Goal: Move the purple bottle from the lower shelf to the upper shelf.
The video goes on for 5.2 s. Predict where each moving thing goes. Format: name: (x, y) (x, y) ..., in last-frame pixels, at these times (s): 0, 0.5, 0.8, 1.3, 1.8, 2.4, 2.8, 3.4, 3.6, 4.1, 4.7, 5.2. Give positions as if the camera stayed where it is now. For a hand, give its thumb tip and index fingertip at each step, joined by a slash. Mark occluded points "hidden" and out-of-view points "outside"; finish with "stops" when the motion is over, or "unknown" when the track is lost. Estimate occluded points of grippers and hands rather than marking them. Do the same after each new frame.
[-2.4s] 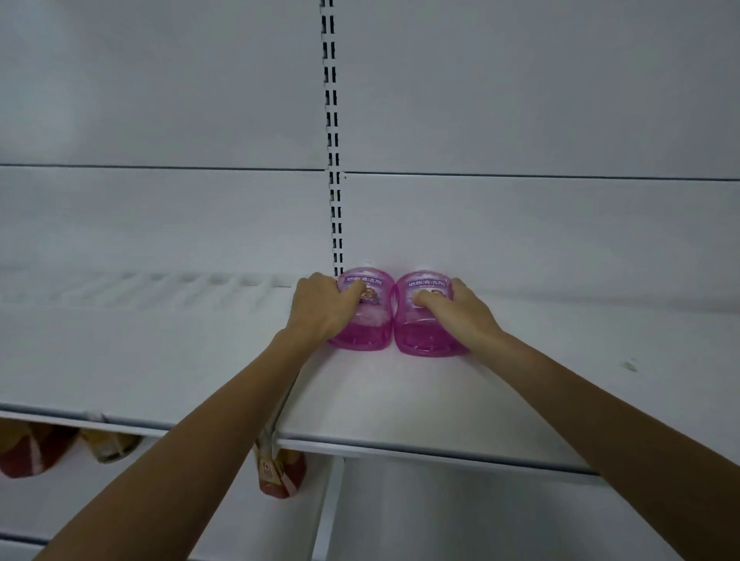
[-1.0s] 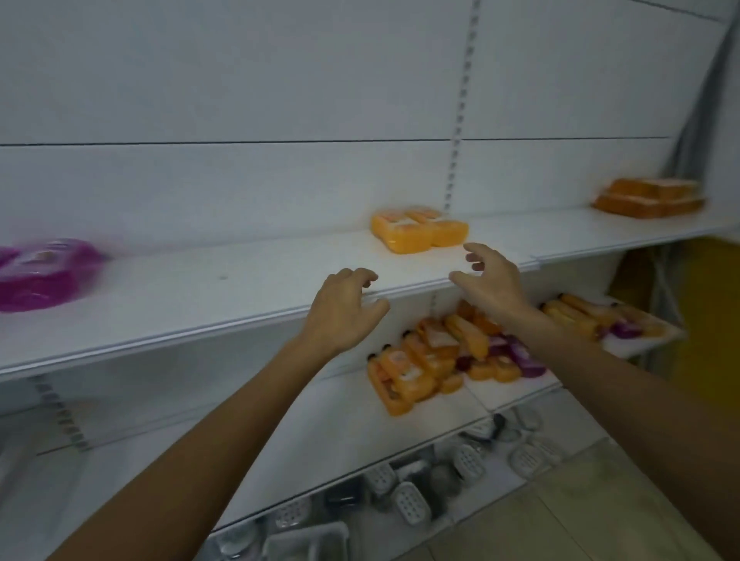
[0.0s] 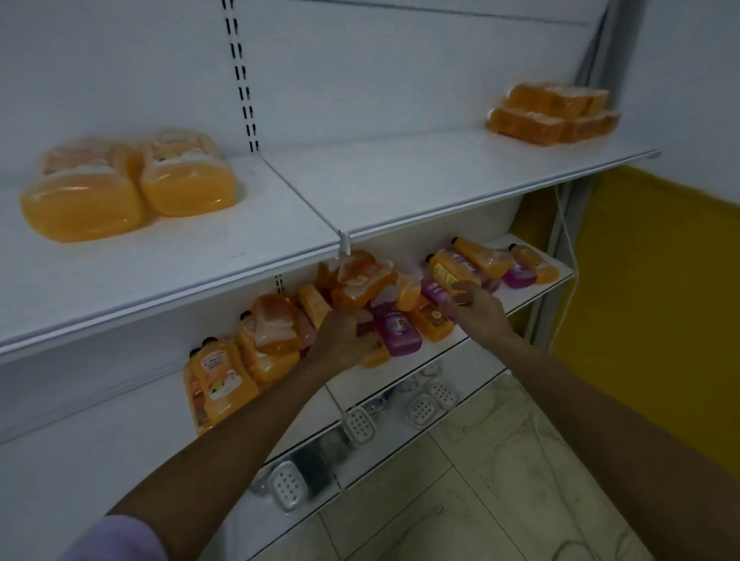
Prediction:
clear orange bottle with white cap: (275, 324) (282, 322) (287, 321) (295, 319) (387, 358) (480, 258) (575, 178) (607, 84) (589, 64) (571, 59) (573, 76) (578, 79)
clear orange bottle with white cap: (365, 283) (367, 282) (367, 281) (368, 280) (458, 326) (606, 247) (694, 171) (691, 81) (669, 67) (620, 83) (611, 93) (622, 94)

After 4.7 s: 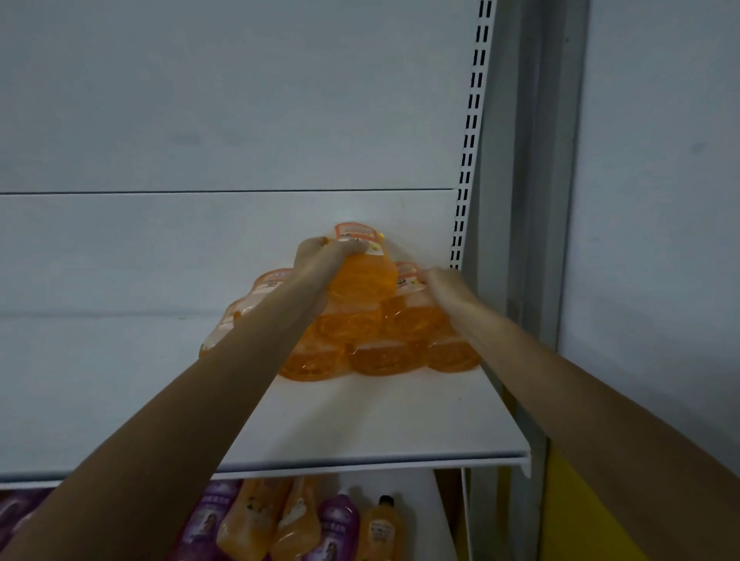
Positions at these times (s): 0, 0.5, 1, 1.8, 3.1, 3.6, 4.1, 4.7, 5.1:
clear orange bottle with white cap: (414, 305) (423, 311) (421, 319) hidden hidden hidden hidden hidden hidden
orange bottle with black cap: (95, 511) (95, 511) (95, 511) (95, 511) (91, 510) (109, 516) (43, 544) outside outside
left hand: (365, 241)/(336, 241) (351, 233)/(337, 230) (267, 276)/(264, 260) outside outside outside outside outside unknown
right hand: (424, 269)/(413, 289) (419, 259)/(415, 278) (342, 230)/(348, 178) outside (58, 511)/(107, 502) (73, 510)/(110, 512) (6, 535)/(40, 539) outside outside

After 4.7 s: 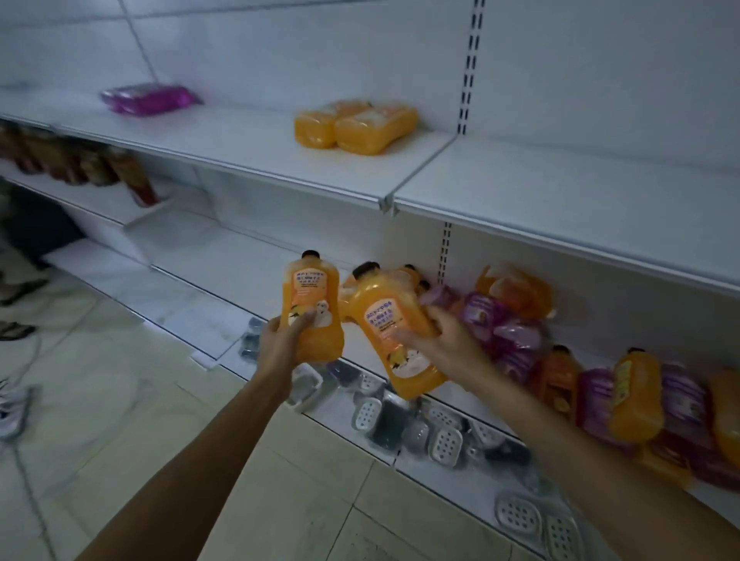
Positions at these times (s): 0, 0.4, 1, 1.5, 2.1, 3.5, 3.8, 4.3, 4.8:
orange bottle with black cap: (312, 308) (212, 207) (368, 82) (446, 106) (420, 125) (407, 141) stops
orange bottle with black cap: (395, 331) (329, 188) (443, 94) (481, 148) (467, 139) (466, 147) stops
purple bottle with white cap: (479, 316) (479, 316) (479, 316) (479, 316) (479, 316) (479, 316) (479, 316) (479, 315) (453, 340)
purple bottle with white cap: (517, 338) (517, 338) (517, 338) (517, 338) (517, 338) (517, 338) (517, 338) (517, 333) (525, 358)
left hand: (310, 307)/(296, 311) (209, 218)/(197, 211) (359, 63)/(348, 59) (440, 97)/(435, 74) (428, 156)/(421, 109) (448, 355)/(454, 344) (454, 341)/(450, 329) (486, 317)/(467, 308) (467, 345)/(449, 333)
right hand: (389, 332)/(400, 320) (317, 191)/(340, 178) (438, 66)/(479, 42) (495, 113)/(509, 120) (453, 116)/(489, 106) (566, 336)/(579, 321) (541, 357)/(555, 352) (521, 311)/(525, 318) (524, 352)/(524, 347)

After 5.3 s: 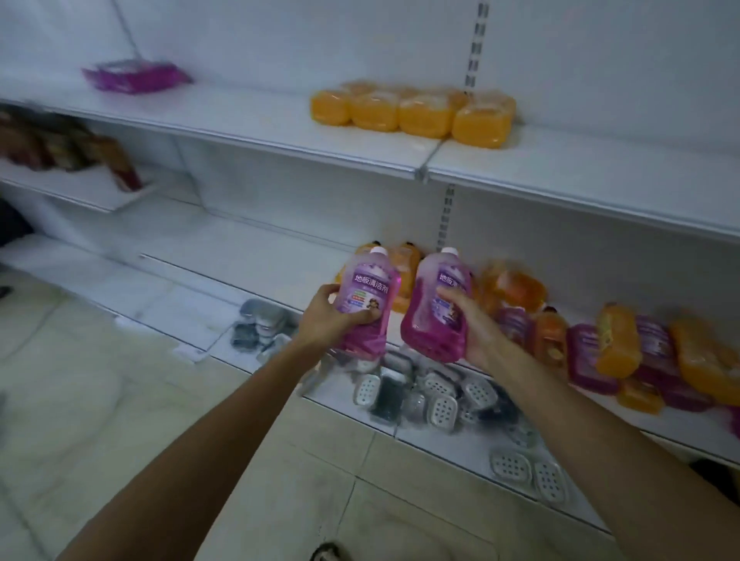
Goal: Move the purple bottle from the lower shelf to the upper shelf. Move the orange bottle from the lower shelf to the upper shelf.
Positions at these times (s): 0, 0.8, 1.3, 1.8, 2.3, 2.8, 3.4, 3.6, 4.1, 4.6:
purple bottle with white cap: (367, 302) outside (100, 85) (158, 74) (186, 89) (168, 82) stops
purple bottle with white cap: (439, 307) (84, 145) (151, 74) (191, 78) (201, 88) stops
left hand: (379, 311)/(348, 290) outside (101, 93)/(75, 62) (151, 69)/(140, 50) (162, 59)/(167, 78) (140, 85)/(159, 60) (149, 84)/(159, 57) (154, 79)/(172, 64) (227, 161)/(250, 146) (297, 302)/(317, 294)
right hand: (431, 292)/(424, 290) (55, 130)/(93, 104) (123, 57)/(166, 40) (173, 58)/(205, 62) (189, 68)/(212, 82) (181, 66)/(210, 78) (188, 62)/(212, 66) (204, 56)/(235, 53) (297, 147)/(325, 138) (355, 318)/(379, 321)

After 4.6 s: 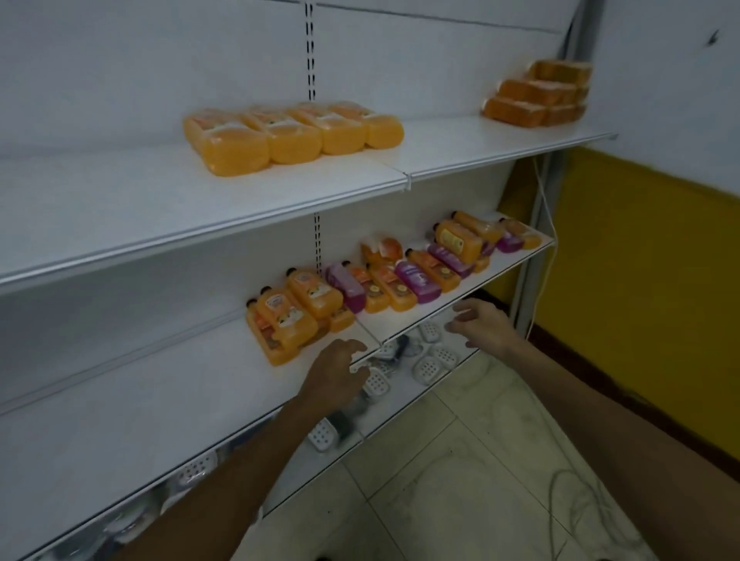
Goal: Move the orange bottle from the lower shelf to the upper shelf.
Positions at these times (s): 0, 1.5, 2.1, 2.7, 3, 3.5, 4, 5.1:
orange bottle with black cap: (286, 317) (292, 324) (384, 272) (235, 72) (216, 93) (251, 103) (267, 101) (267, 101)
orange bottle with black cap: (314, 291) (347, 292) (478, 239) (355, 62) (295, 75) (307, 103) stops
left hand: (365, 369)/(364, 348) (311, 324)/(279, 330) (414, 281)/(358, 263) (267, 70)/(191, 49) (221, 66)/(183, 88) (245, 73)/(207, 80) (382, 132)/(359, 107) (506, 260)/(496, 257)
right hand: (444, 323)/(452, 312) (339, 309)/(341, 285) (469, 262)/(481, 190) (341, 79)/(368, 12) (280, 62)/(307, 38) (285, 62)/(303, 80) (417, 106)/(420, 84) (547, 238)/(549, 227)

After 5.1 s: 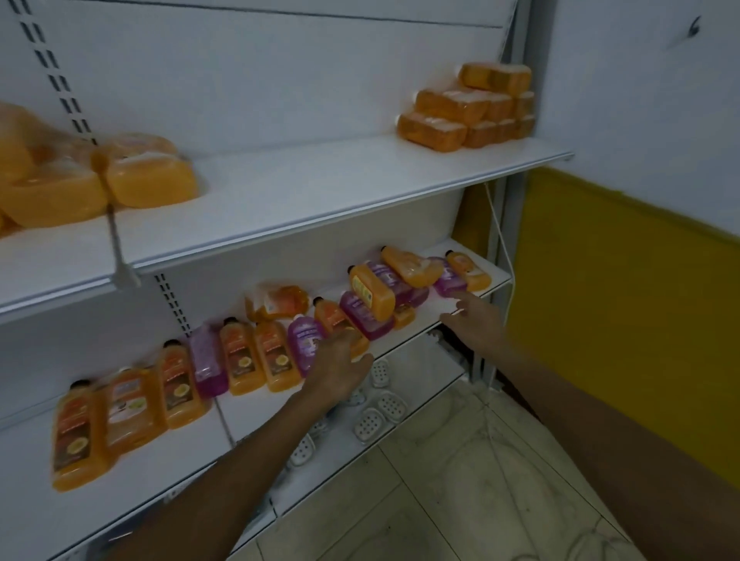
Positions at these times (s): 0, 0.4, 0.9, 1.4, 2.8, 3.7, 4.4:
orange bottle with black cap: (371, 291) (371, 291) (370, 287) (374, 291) outside outside (9, 97)
orange bottle with black cap: (407, 266) (407, 266) (401, 265) (400, 270) (36, 397) (58, 110) (50, 123)
left hand: (370, 354)/(365, 343) (393, 287)/(373, 284) (390, 282)/(353, 288) (394, 283)/(371, 298) outside outside outside
right hand: (439, 315)/(451, 295) (433, 273)/(435, 266) (392, 259)/(399, 248) (394, 258)/(406, 256) outside (27, 90)/(89, 80) (52, 65)/(78, 104)

